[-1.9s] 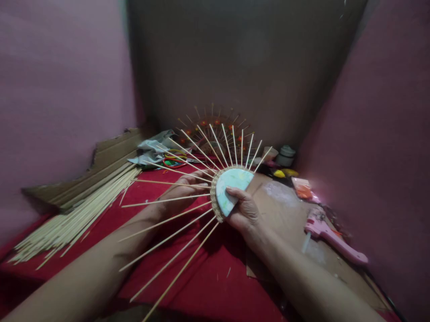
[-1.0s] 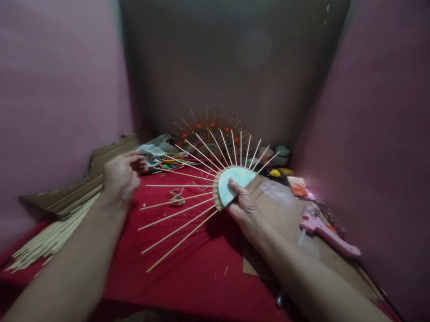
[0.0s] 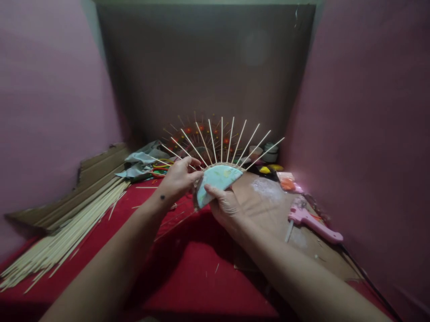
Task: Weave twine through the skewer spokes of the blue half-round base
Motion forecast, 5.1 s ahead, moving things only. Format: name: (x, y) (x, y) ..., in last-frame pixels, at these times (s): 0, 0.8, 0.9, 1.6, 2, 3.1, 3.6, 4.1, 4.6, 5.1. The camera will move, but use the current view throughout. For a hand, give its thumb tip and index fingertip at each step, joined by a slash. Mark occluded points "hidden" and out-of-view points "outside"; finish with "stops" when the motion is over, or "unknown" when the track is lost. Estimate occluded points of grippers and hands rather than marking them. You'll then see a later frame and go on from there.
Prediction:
blue half-round base with skewer spokes: (218, 179) (185, 185) (182, 184) (182, 183) (182, 185) (185, 191) (179, 186) (171, 178) (181, 183) (197, 202)
length of tan twine: (173, 207) (171, 209) (171, 207) (180, 213) (180, 213) (181, 214) (183, 215) (175, 212) (176, 212) (169, 219)
left hand: (208, 175)/(205, 167) (184, 169)/(185, 171) (182, 168)/(183, 168) (180, 168)/(180, 169) (179, 169)/(179, 170) (183, 174)/(183, 177) (175, 169)/(175, 170) (161, 163)/(163, 163) (172, 167)/(175, 167) (191, 182)/(196, 183)
right hand: (206, 186)/(211, 176) (209, 194)/(213, 193) (212, 193)/(214, 193) (214, 194)/(215, 199) (212, 196)/(215, 203) (222, 192)/(225, 193) (234, 190)/(235, 190) (181, 233)/(190, 255) (195, 214)/(193, 214) (195, 193)/(200, 190)

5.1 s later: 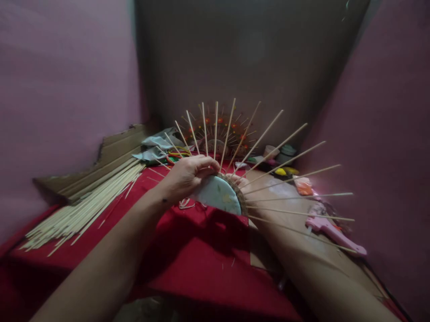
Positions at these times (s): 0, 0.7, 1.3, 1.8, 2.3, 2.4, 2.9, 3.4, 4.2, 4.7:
blue half-round base with skewer spokes: (218, 192) (220, 195) (215, 195) (200, 211) (198, 214) (197, 218) (200, 203) (203, 188) (203, 182) (211, 179)
length of tan twine: (189, 205) (195, 210) (196, 209) (232, 182) (231, 186) (229, 199) (227, 177) (224, 174) (211, 203) (212, 202)
left hand: (214, 171)/(219, 173) (216, 174)/(222, 168) (214, 173)/(215, 176) (207, 188)/(207, 194) (207, 192)/(207, 198) (206, 194)/(205, 201) (206, 181)/(207, 186) (203, 166)/(206, 167) (202, 160)/(203, 159) (187, 148)/(193, 142)
right hand: (216, 183)/(220, 180) (232, 177)/(232, 175) (240, 174)/(243, 176) (272, 157)/(267, 159) (271, 159)/(271, 162) (275, 158)/(271, 159) (270, 168)/(278, 171) (243, 189)/(235, 171) (216, 207)/(215, 181) (229, 184)/(229, 179)

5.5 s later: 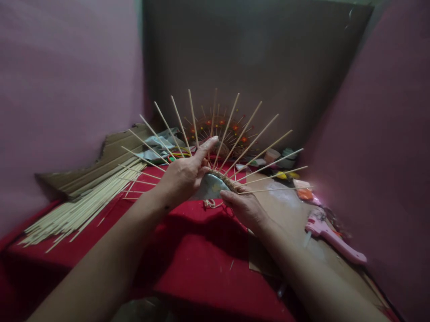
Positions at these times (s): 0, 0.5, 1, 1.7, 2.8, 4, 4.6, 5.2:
blue half-round base with skewer spokes: (210, 186) (209, 197) (211, 206) (204, 222) (203, 204) (197, 191) (210, 188) (208, 193)
length of tan twine: (210, 204) (230, 186) (226, 177) (228, 174) (224, 176) (211, 205) (215, 203) (239, 202)
left hand: (206, 169)/(215, 140) (210, 176)/(222, 149) (214, 184)/(228, 164) (216, 198)/(232, 183) (210, 182)/(222, 164) (198, 167)/(211, 150) (213, 173)/(230, 147) (212, 175)/(233, 147)
right hand: (222, 193)/(218, 179) (237, 185)/(238, 185) (270, 163)/(273, 172) (282, 156)/(276, 161) (245, 190)/(240, 180) (218, 200)/(216, 202) (221, 197)/(217, 197) (235, 189)/(232, 188)

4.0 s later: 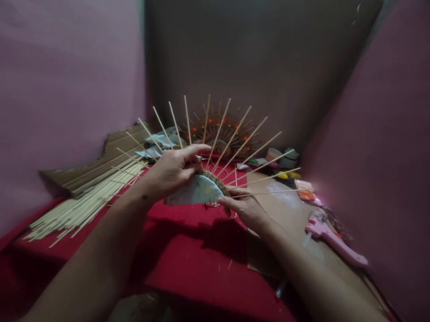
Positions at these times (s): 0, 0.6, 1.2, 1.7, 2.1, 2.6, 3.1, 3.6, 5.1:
blue half-round base with skewer spokes: (197, 190) (210, 187) (207, 192) (207, 198) (206, 204) (204, 201) (200, 190) (198, 189) (206, 160)
length of tan twine: (211, 204) (215, 202) (239, 202) (243, 205) (241, 200) (237, 201) (235, 201) (218, 203) (224, 203)
left hand: (198, 166)/(212, 149) (213, 173)/(231, 147) (212, 174)/(234, 146) (215, 179)/(235, 154) (213, 185)/(236, 164) (212, 183)/(232, 160) (209, 171)/(226, 143) (205, 171)/(225, 141) (224, 168)/(223, 166)
right hand: (218, 199)/(216, 202) (221, 197)/(217, 196) (235, 189)/(232, 187) (278, 162)/(279, 167) (290, 159)/(289, 155) (281, 165)/(281, 161) (238, 189)/(231, 177) (219, 204)/(215, 200) (239, 178)/(243, 198)

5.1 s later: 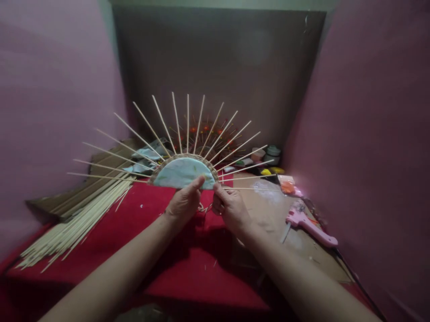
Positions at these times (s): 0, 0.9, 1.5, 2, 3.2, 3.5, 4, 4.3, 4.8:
blue half-round base with skewer spokes: (184, 172) (179, 171) (172, 167) (167, 166) (174, 170) (179, 172) (181, 171) (177, 169) (173, 169)
left hand: (202, 176)/(202, 174) (192, 173)/(195, 171) (186, 168)/(183, 166) (182, 166)/(178, 165) (187, 167)/(187, 167) (190, 168)/(193, 171) (191, 168)/(200, 176) (188, 166)/(193, 173) (184, 164)/(189, 170)
right hand: (215, 184)/(222, 201) (211, 190)/(212, 201) (243, 173)/(243, 172) (255, 167)/(254, 171) (210, 191)/(206, 192) (210, 192)/(215, 200) (209, 194)/(215, 198) (211, 191)/(217, 199) (211, 191)/(212, 193)

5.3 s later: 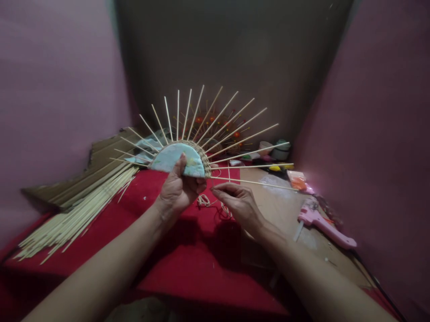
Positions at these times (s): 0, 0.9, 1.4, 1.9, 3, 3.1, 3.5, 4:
blue half-round base with skewer spokes: (178, 158) (169, 152) (164, 152) (164, 155) (192, 170) stops
length of tan twine: (208, 202) (208, 201) (209, 201) (209, 201) (223, 202) (223, 202) (224, 203) (219, 201)
left hand: (187, 153)/(196, 161) (191, 153)/(194, 161) (182, 148)/(181, 156) (174, 149)/(183, 156) (204, 167)/(209, 169) (205, 167)/(210, 171) (205, 168)/(208, 169) (204, 167)/(206, 167)
right hand: (214, 191)/(211, 192) (236, 174)/(235, 178) (248, 171)/(250, 175) (240, 178)/(239, 181) (222, 180)/(224, 185) (221, 180)/(224, 186) (224, 179)/(229, 186) (226, 179)/(229, 185)

